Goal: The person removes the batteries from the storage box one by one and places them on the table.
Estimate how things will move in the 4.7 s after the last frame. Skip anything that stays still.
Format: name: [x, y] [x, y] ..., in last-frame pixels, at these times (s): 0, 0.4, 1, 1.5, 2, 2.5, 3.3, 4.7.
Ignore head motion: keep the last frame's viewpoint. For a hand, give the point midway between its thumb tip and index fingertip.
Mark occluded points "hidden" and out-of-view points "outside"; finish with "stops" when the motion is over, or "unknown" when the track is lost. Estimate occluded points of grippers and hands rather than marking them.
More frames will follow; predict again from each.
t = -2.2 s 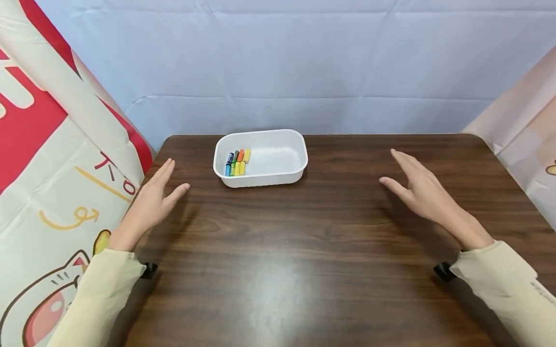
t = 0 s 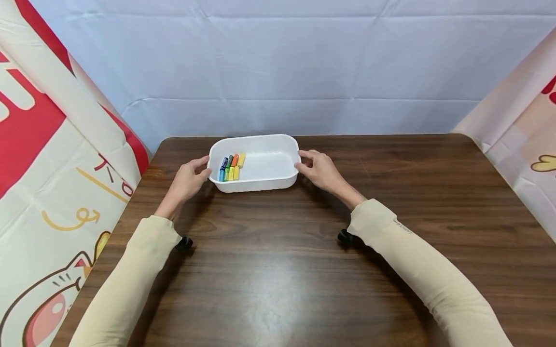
white plastic storage box: [255, 164] [254, 170] [253, 180] [253, 190] [253, 196] [252, 203] [252, 209] [252, 209]
yellow battery: [242, 160] [241, 166] [240, 175] [240, 183] [240, 189] [239, 196] [238, 201] [238, 201]
yellow battery: [236, 173] [235, 179] [234, 192] [233, 199] [233, 206] [232, 214] [231, 219] [231, 219]
yellow battery: [231, 173] [230, 180] [229, 192] [228, 200] [227, 207] [226, 214] [225, 220] [225, 220]
orange battery: [235, 160] [235, 166] [234, 176] [233, 184] [233, 189] [232, 197] stops
left hand: [216, 163] [215, 169] [213, 179] [211, 188] [211, 195] [209, 202] stops
right hand: [302, 159] [303, 166] [305, 180] [306, 189] [307, 197] [308, 206] [307, 211] [255, 192]

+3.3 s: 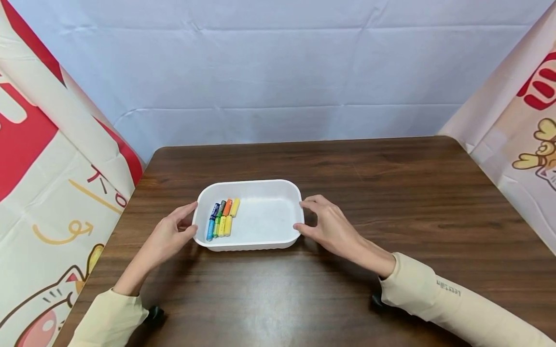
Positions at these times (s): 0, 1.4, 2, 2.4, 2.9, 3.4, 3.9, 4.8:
yellow battery: [235, 207] [235, 207] [235, 207] [235, 207] [235, 207] [235, 207] [236, 206] [272, 171]
right hand: [303, 214] [251, 198] [246, 201] [243, 205] [245, 213] [242, 210] [244, 212] [281, 178]

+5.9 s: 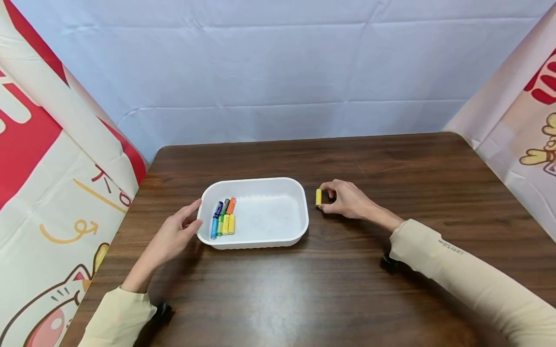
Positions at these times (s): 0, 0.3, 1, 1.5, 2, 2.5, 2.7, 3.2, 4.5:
right hand: [327, 199] [327, 200] [327, 198] [327, 197] [328, 198] [322, 188] [301, 186] [245, 208] [239, 228]

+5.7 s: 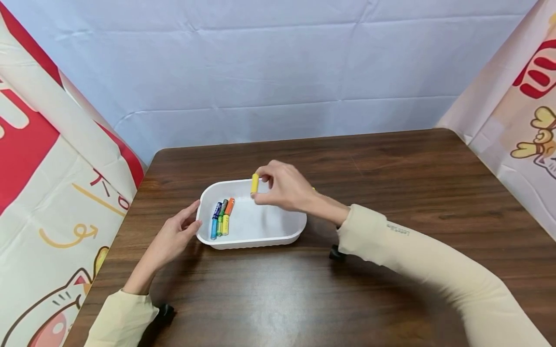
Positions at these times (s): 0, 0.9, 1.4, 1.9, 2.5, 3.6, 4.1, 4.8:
yellow battery: [255, 184] [322, 182] [322, 195] stops
right hand: [262, 190] [329, 184] [329, 195] [328, 195] [328, 194] [311, 181] [259, 199] [234, 224]

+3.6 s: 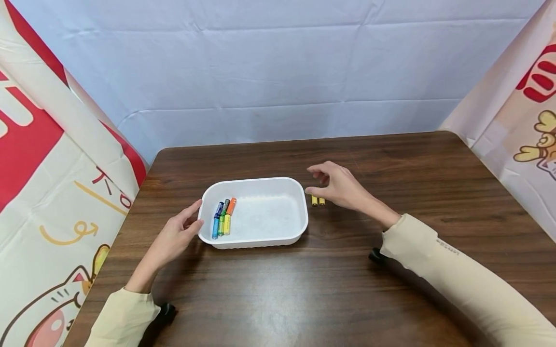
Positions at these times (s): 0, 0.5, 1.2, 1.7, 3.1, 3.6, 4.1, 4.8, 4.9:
yellow battery: [227, 225] [227, 225] [227, 225] [227, 225] [227, 225] [237, 202] [299, 164] [335, 185] [334, 190]
right hand: [313, 182] [261, 200] [236, 224] [234, 225] [235, 231] [246, 209] [305, 172] [341, 188] [341, 191]

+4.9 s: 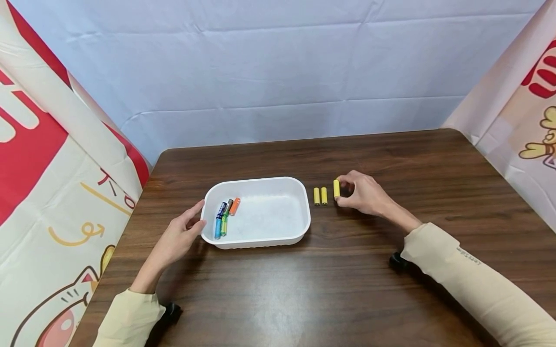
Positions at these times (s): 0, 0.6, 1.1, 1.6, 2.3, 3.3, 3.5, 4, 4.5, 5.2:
right hand: [343, 190] [342, 196] [340, 196] [341, 195] [332, 185] [248, 200] [245, 204] [244, 213] [240, 212] [239, 211]

